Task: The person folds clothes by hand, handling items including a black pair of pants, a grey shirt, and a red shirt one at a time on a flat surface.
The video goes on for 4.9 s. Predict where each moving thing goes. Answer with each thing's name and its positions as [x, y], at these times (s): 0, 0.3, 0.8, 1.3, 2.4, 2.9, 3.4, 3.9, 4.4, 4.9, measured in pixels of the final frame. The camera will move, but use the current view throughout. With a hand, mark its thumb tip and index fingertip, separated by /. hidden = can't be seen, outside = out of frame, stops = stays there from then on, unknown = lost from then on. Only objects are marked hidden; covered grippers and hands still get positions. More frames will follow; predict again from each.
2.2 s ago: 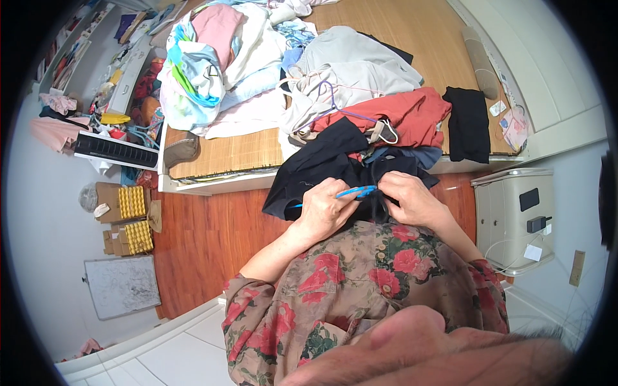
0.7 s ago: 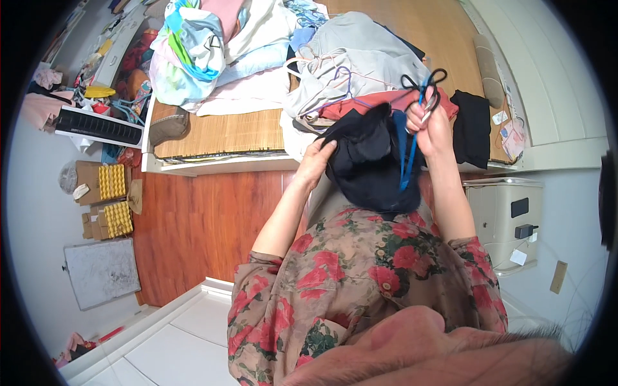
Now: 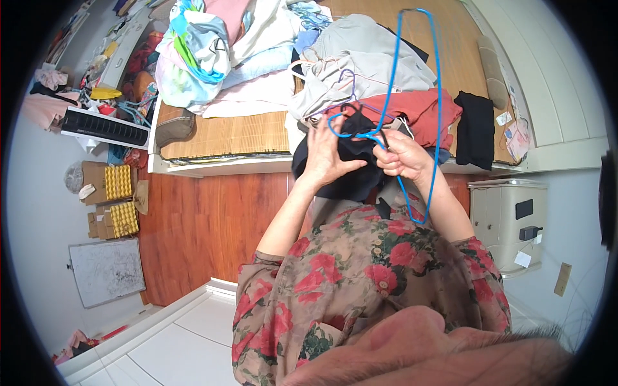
black drawstring shorts: [352, 172] [351, 165] [351, 159] [345, 156] [388, 168] [448, 158] [430, 151] [393, 141] [401, 130] [398, 119]
blue wire hanger: [406, 130] [420, 129] [400, 168] [445, 145] [428, 139] [509, 141] [515, 132] stops
left hand: [359, 164]/[340, 114] [336, 141]/[343, 141] [335, 138]/[340, 131] [312, 137]/[322, 134] [387, 137]/[394, 138] [431, 114]/[455, 123] [402, 100]/[428, 101] [373, 90]/[398, 87] [310, 98]/[326, 77] [284, 60]/[290, 44]
right hand: [379, 134]/[374, 140] [400, 135]/[384, 131] [378, 186]/[366, 187] [448, 141]/[452, 129] [424, 141]/[420, 155] [523, 135]/[516, 133] [442, 145]/[437, 142] [410, 153]/[415, 124] [479, 117]/[477, 93] [498, 110]/[496, 86]

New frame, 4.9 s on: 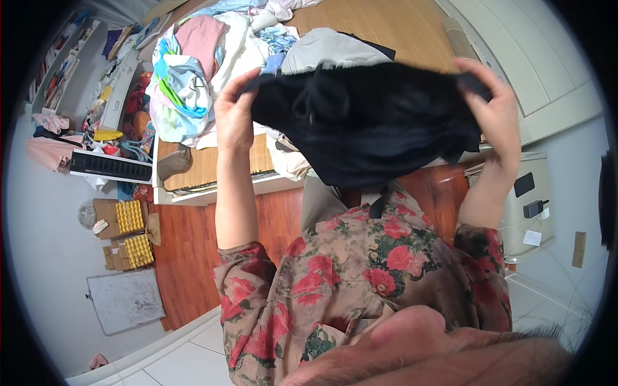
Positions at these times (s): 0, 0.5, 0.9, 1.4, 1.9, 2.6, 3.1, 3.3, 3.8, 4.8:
black drawstring shorts: [365, 121] [349, 105] [332, 121] [375, 122] [397, 103] [351, 82] [329, 129] [327, 122] [374, 99] [357, 152]
left hand: [255, 87]/[258, 71] [248, 42]/[255, 37] [324, 58]/[326, 55] [381, 178]/[380, 153] [382, 166]/[381, 141] [243, 48]/[231, 51] [228, 60]/[234, 47] [221, 69]/[230, 56] [183, 68]/[185, 56] [342, 96]/[339, 94]
right hand: [465, 88]/[458, 64] [421, 78]/[421, 69] [348, 127]/[345, 94] [391, 59]/[379, 44] [436, 34]/[418, 17] [450, 51]/[444, 37] [403, 151]/[391, 136] [413, 122]/[405, 114] [538, 92]/[519, 65] [370, 125]/[352, 99]

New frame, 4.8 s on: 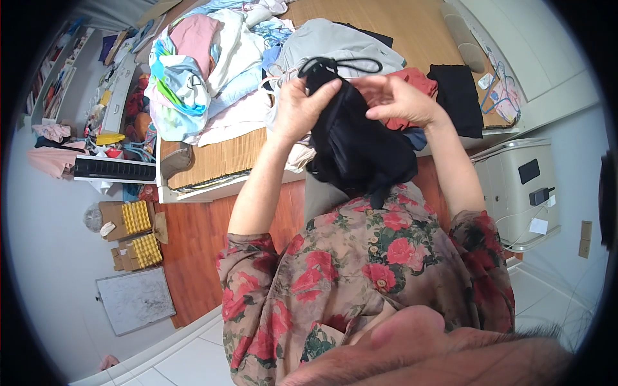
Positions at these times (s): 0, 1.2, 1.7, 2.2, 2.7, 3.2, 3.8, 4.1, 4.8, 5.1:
black drawstring shorts: [355, 143] [252, 205] [263, 208] [297, 167] [346, 129] [354, 138] [345, 143] [350, 140] [345, 129] [342, 132]
left hand: [337, 85]/[335, 84] [113, 239]/[118, 211] [163, 303]/[151, 289] [169, 175]/[172, 170] [255, 119]/[243, 120] [311, 173]/[291, 167] [281, 182]/[274, 172] [314, 157]/[304, 139] [358, 155]/[353, 131] [359, 159]/[357, 136]
right hand: [368, 114]/[349, 89] [366, 197]/[359, 191] [349, 171]/[337, 159] [425, 133]/[423, 129] [415, 90]/[418, 75] [428, 127]/[434, 126] [421, 128]/[423, 128] [428, 130]/[430, 128] [429, 123]/[429, 114] [421, 130]/[422, 132]

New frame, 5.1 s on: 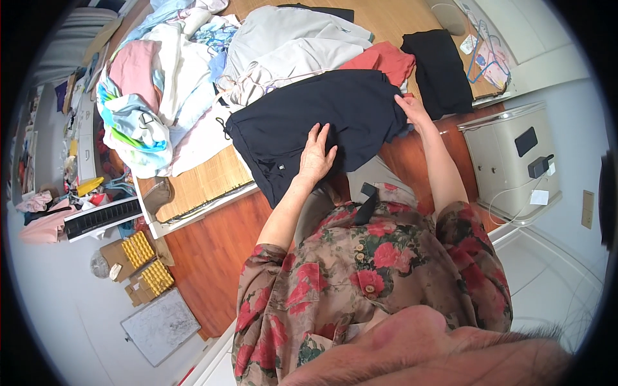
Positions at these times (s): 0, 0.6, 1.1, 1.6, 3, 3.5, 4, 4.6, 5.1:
black drawstring shorts: [311, 121] [313, 124] [309, 124] [310, 125] [328, 182] [276, 124] [304, 168] [324, 170] [300, 186]
left hand: [334, 147]/[326, 124] [337, 154]/[331, 133] [336, 159]/[331, 140] [335, 165]/[330, 147] [336, 153]/[328, 139] [84, 83]/[74, 68] [245, 173]/[247, 146] [260, 190]/[275, 172] [236, 217]/[242, 215]
right hand: [395, 99]/[397, 100] [400, 91]/[393, 90] [380, 100]/[384, 93] [380, 96]/[387, 95] [342, 138]/[319, 127] outside [278, 84]/[268, 87] [312, 117]/[301, 122] [357, 142]/[335, 129]

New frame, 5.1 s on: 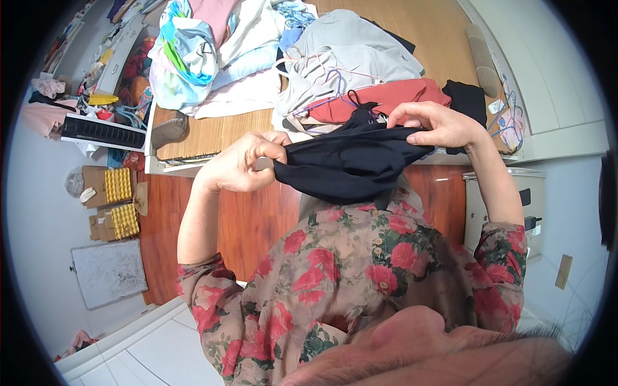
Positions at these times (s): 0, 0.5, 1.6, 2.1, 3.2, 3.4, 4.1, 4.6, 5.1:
black drawstring shorts: [348, 162] [332, 162] [354, 169] [343, 176] [332, 97] [319, 92] [320, 113] [357, 239] [353, 241]
left hand: [268, 169]/[276, 168] [271, 156]/[275, 153] [281, 206]/[281, 197] [278, 201]/[285, 193] [188, 107]/[196, 94] [156, 94]/[164, 77] [117, 115]/[121, 102] [265, 327]/[256, 324] [278, 345]/[285, 340]
right hand: [410, 143]/[393, 127] [402, 178]/[372, 176] [442, 168]/[439, 158] [428, 185]/[419, 179] [488, 56]/[483, 47] [488, 25]/[479, 8] [522, 42]/[510, 20] [498, 296]/[489, 293] [448, 286]/[406, 249]

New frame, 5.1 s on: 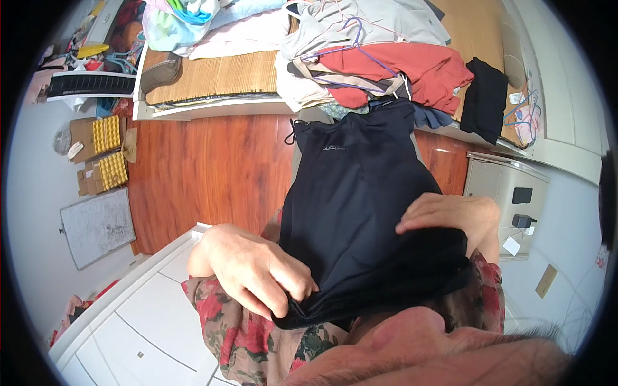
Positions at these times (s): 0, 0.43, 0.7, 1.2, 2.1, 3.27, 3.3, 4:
black drawstring shorts: [365, 207] [372, 189] [375, 178] [371, 175] [370, 171] [367, 181] [367, 180] [366, 153]
left hand: [272, 318]/[279, 312] [302, 213]/[314, 160] [290, 202]/[303, 158] [305, 205]/[294, 144] [315, 201]/[325, 163] [301, 190]/[297, 172] [304, 179]/[299, 154] [302, 160]/[303, 151]
right hand: [455, 274]/[419, 224] [450, 195]/[435, 193] [478, 207]/[434, 183] [456, 177]/[434, 157] [443, 202]/[436, 165] [437, 191]/[436, 170] [439, 189]/[440, 163] [433, 159]/[428, 148]

